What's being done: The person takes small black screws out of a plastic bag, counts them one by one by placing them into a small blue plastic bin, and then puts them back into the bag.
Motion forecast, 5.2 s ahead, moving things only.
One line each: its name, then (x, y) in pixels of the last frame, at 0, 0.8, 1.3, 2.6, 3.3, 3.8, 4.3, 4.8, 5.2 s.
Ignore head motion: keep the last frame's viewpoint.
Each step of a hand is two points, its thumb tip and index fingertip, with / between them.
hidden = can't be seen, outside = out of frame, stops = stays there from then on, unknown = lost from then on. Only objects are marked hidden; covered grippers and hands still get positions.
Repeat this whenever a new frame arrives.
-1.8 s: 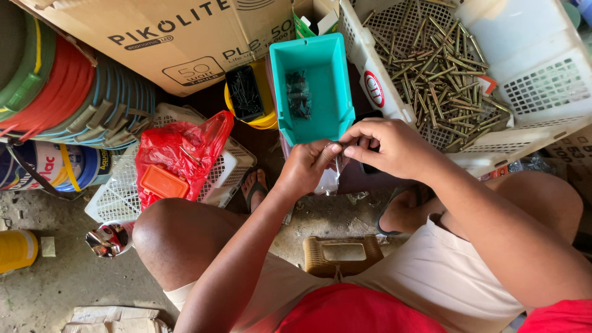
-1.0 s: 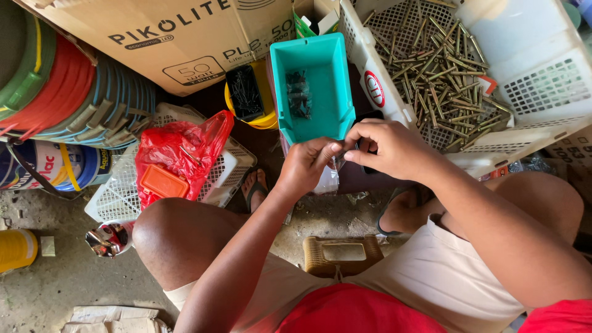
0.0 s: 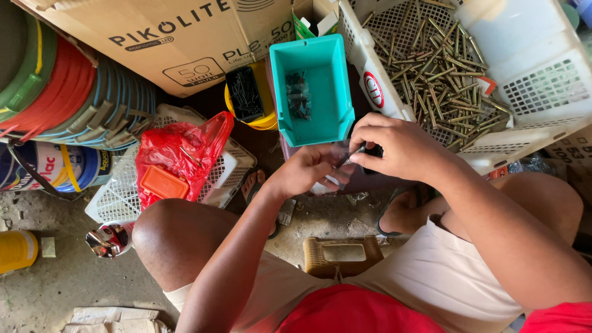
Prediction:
small clear plastic bag: (339, 159) (338, 162) (322, 148) (312, 133) (311, 134) (312, 135) (315, 131) (328, 131) (329, 135)
left hand: (332, 167)/(352, 160) (338, 152)/(351, 163) (314, 131)/(330, 127) (290, 117)/(313, 120) (286, 116)/(311, 120) (289, 118)/(312, 122) (298, 122)/(311, 121) (310, 125)/(323, 126) (312, 128)/(327, 126)
right hand: (355, 157)/(357, 151) (343, 181)/(341, 172) (337, 156)/(329, 154) (377, 146)/(380, 154) (379, 154)/(385, 167) (372, 141)/(375, 157) (365, 126)/(368, 121) (363, 123)/(363, 121) (352, 126)/(351, 123)

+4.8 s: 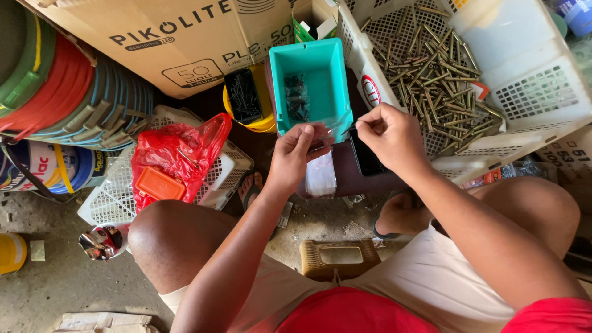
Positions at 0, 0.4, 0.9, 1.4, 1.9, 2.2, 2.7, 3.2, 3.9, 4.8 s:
small clear plastic bag: (327, 132) (328, 136) (327, 138) (327, 143) (329, 142) (329, 143) (329, 144) (329, 153) (341, 147) (317, 148)
left hand: (310, 126)/(323, 128) (312, 129)/(326, 127) (310, 129)/(324, 130) (311, 130)/(326, 131) (314, 131)/(325, 140) (313, 131)/(328, 141) (314, 131)/(326, 142) (311, 131)/(330, 139) (325, 162)/(338, 146) (291, 126)/(337, 143)
right hand: (362, 125)/(362, 122) (351, 127)/(350, 125) (352, 136)/(349, 128) (346, 138)/(347, 130) (348, 140)/(340, 129) (354, 142)/(344, 131) (357, 143)/(347, 134) (344, 157)/(345, 147) (357, 135)/(355, 141) (372, 152)/(371, 149)

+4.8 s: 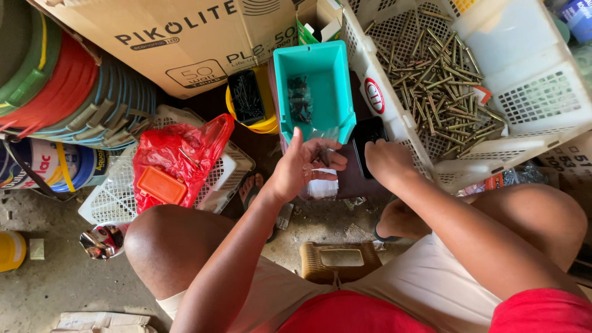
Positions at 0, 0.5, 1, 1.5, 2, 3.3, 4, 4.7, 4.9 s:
small clear plastic bag: (320, 150) (318, 154) (321, 147) (322, 147) (332, 151) (339, 160) (344, 162) stops
pinch of small black screws: hidden hidden hidden hidden (372, 133) (365, 145) (358, 153) stops
left hand: (294, 128)/(340, 145) (294, 131)/(338, 145) (319, 141)/(323, 146) (319, 140)/(331, 141) (342, 163)/(340, 147) (341, 166)/(336, 166) (345, 169)/(340, 168) (345, 169)/(338, 168) (348, 173)/(341, 170)
right hand: (374, 154)/(373, 152) (375, 153)/(376, 153) (376, 158)/(379, 161) (380, 154)/(383, 159) (385, 136)/(384, 129) (376, 149)/(376, 136) (370, 153)/(369, 144) (368, 158)/(369, 147) (368, 159)/(368, 149)

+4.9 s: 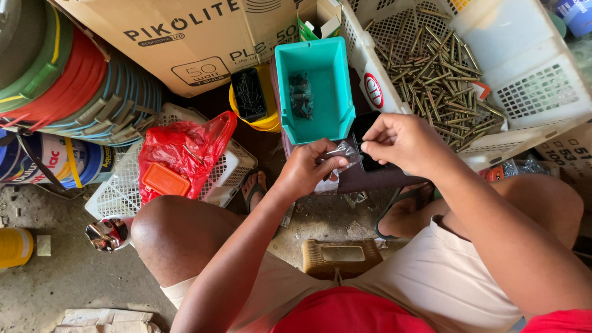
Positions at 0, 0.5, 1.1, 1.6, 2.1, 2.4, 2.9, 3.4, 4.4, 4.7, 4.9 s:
small clear plastic bag: (342, 155) (346, 173) (340, 179) (342, 169) (339, 168) (341, 165) (345, 155) (348, 157) (348, 159) (344, 158) (344, 165)
left hand: (346, 162)/(339, 160) (346, 151)/(357, 163) (348, 154)/(359, 169) (336, 154)/(350, 158) (332, 161)/(348, 144) (331, 169)/(348, 145) (336, 166)/(350, 144) (336, 167)/(353, 153) (346, 170)/(352, 152) (340, 165)/(348, 153) (341, 163)/(352, 158)
right hand: (365, 149)/(366, 140) (353, 160)/(352, 153) (350, 158)/(347, 154) (356, 147)/(354, 147) (353, 157)/(353, 160) (356, 153)/(354, 156) (361, 150)/(361, 148) (360, 160)/(356, 153) (361, 170)/(356, 160) (364, 161)/(362, 160) (360, 155)/(354, 157)

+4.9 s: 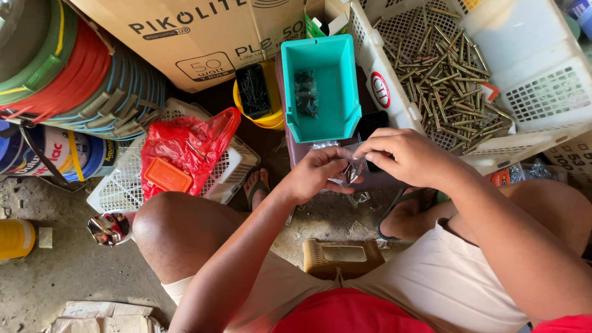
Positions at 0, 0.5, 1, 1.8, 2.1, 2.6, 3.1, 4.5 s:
small clear plastic bag: (350, 165) (355, 154) (357, 152) (350, 153) (346, 152) (336, 139) (332, 137) (318, 140)
left hand: (347, 163)/(358, 158) (343, 157)/(356, 148) (348, 163)/(357, 148) (333, 137)/(349, 140) (336, 139)/(354, 139) (319, 122)/(334, 125) (310, 120)/(327, 126) (297, 124)/(315, 131)
right hand: (367, 155)/(360, 157) (373, 158)/(369, 149) (370, 158)/(364, 144) (363, 155)/(360, 148) (359, 157)/(352, 155) (372, 135)/(369, 131) (379, 155)/(383, 164) (375, 129)/(376, 139)

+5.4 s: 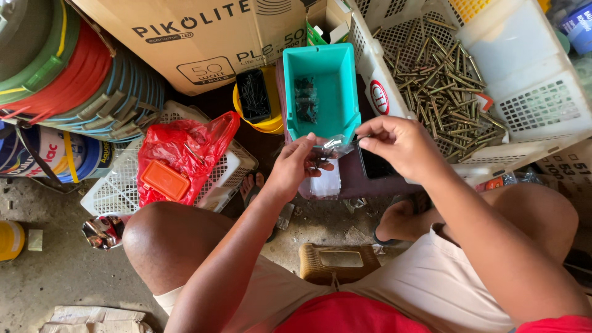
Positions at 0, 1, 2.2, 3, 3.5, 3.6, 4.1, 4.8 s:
small clear plastic bag: (330, 151) (336, 162) (334, 164) (330, 156) (328, 147) stops
left hand: (312, 135)/(327, 141) (328, 147)/(343, 153) (324, 144)/(342, 147) (315, 139)/(331, 146) (303, 134)/(318, 139) stops
right hand: (362, 143)/(358, 133) (347, 153)/(346, 143) (347, 172)/(343, 158) (350, 155)/(347, 150) (368, 151)/(371, 147) (375, 153)/(379, 155) (377, 153)/(379, 161) (379, 148)/(379, 156)

